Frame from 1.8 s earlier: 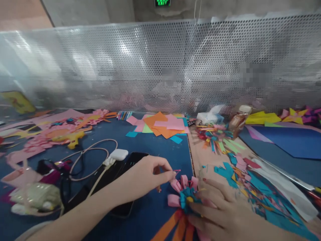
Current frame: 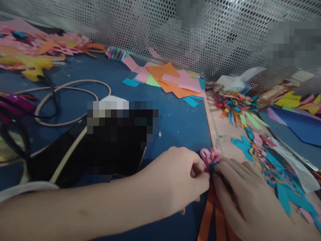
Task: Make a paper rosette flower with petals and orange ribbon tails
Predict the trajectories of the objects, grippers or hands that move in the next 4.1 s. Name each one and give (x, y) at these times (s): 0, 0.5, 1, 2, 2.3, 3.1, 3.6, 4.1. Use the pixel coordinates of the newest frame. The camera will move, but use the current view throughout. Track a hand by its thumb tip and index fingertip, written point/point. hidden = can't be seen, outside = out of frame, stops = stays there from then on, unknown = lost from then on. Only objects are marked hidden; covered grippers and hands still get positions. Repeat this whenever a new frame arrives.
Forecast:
paper rosette flower with orange tails: (213, 171) (215, 171) (221, 173) (245, 180) (247, 178) (244, 176) (277, 189) (311, 223)
left hand: (206, 177)/(204, 187) (210, 176)/(204, 191) (210, 176)/(205, 190) (213, 171)/(201, 187) (209, 172)/(196, 186) (209, 177)/(198, 181) (210, 158)/(195, 169) (222, 180)/(205, 166)
right hand: (215, 178)/(217, 185) (217, 179)/(213, 180) (219, 179)/(216, 184) (242, 197)/(219, 182) (242, 198)/(215, 181) (233, 195)/(210, 179) (258, 201)/(232, 185) (246, 175)/(237, 170)

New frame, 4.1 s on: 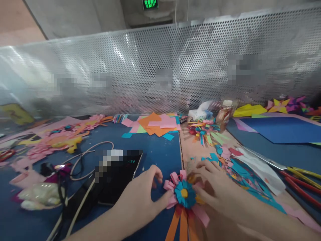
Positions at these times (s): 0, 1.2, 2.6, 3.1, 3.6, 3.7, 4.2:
paper rosette flower with orange tails: (184, 193) (190, 162) (205, 156) (209, 154) (214, 141) (215, 138) (226, 130)
left hand: (169, 189)/(163, 183) (189, 156)/(175, 135) (181, 155)/(187, 155) (194, 165)/(194, 169) (168, 145)/(169, 149) (172, 147)/(173, 154) (137, 177)/(135, 183)
right hand: (197, 184)/(192, 181) (196, 160)/(194, 151) (217, 158)/(219, 138) (221, 154)/(220, 138) (222, 139)/(221, 138) (223, 138)/(224, 135) (235, 129)/(239, 126)

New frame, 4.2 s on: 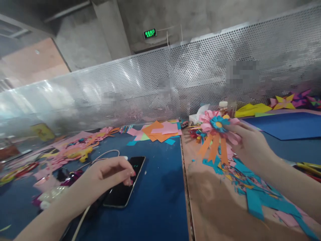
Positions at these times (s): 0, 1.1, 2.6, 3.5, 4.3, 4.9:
paper rosette flower with orange tails: (217, 126) (219, 125) (209, 137) (207, 141) (206, 143) (206, 145)
left hand: (135, 172)/(133, 179) (171, 197)/(175, 187) outside/(179, 197) (175, 226)/(178, 201) (167, 212)/(173, 201) (162, 211)/(172, 200)
right hand: (225, 124)/(228, 121) (227, 122)/(230, 117) (216, 134)/(218, 129) (214, 137)/(215, 133) (211, 140)/(215, 136) (209, 141)/(215, 138)

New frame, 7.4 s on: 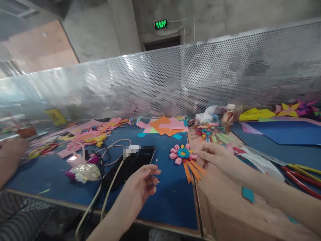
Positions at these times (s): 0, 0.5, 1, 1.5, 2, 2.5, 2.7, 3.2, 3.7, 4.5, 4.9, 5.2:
left hand: (151, 169)/(156, 168) (167, 204)/(174, 193) (169, 205)/(176, 193) (218, 170)/(214, 164) (187, 188)/(197, 175) (164, 202)/(172, 186) (165, 203)/(175, 192) (158, 205)/(169, 189) (156, 204)/(164, 186) (144, 208)/(152, 191) (157, 191)/(164, 178) (163, 181)/(166, 167)
right hand: (193, 150)/(198, 159) (243, 157)/(244, 160) (244, 152)/(249, 152) (249, 158)/(243, 161) unknown

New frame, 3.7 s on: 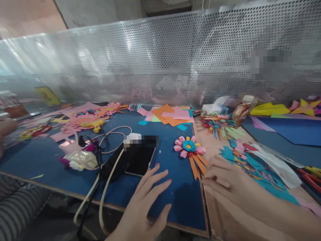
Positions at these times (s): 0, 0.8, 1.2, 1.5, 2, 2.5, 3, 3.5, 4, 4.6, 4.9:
left hand: (161, 202)/(172, 184) (149, 204)/(158, 188) (164, 189)/(173, 175) (169, 177)/(173, 162) (171, 181)/(176, 165) stops
right hand: (205, 178)/(208, 187) (202, 203)/(189, 193) (190, 197)/(180, 191) (202, 199)/(187, 188) (198, 195)/(189, 193) (194, 186)/(193, 188) (188, 185)/(191, 188) (187, 184)/(190, 188) (187, 183)/(189, 187) (187, 180)/(189, 184) (188, 183)/(188, 187)

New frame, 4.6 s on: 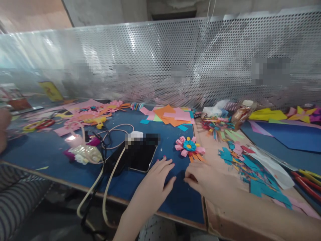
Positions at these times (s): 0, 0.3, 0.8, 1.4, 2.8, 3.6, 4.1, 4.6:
right hand: (187, 178)/(189, 181) (188, 180)/(187, 184) (193, 180)/(193, 186) (203, 175)/(203, 181) (192, 190)/(196, 194) (244, 151)/(239, 153) (241, 150)/(244, 162) (198, 198)/(180, 192)

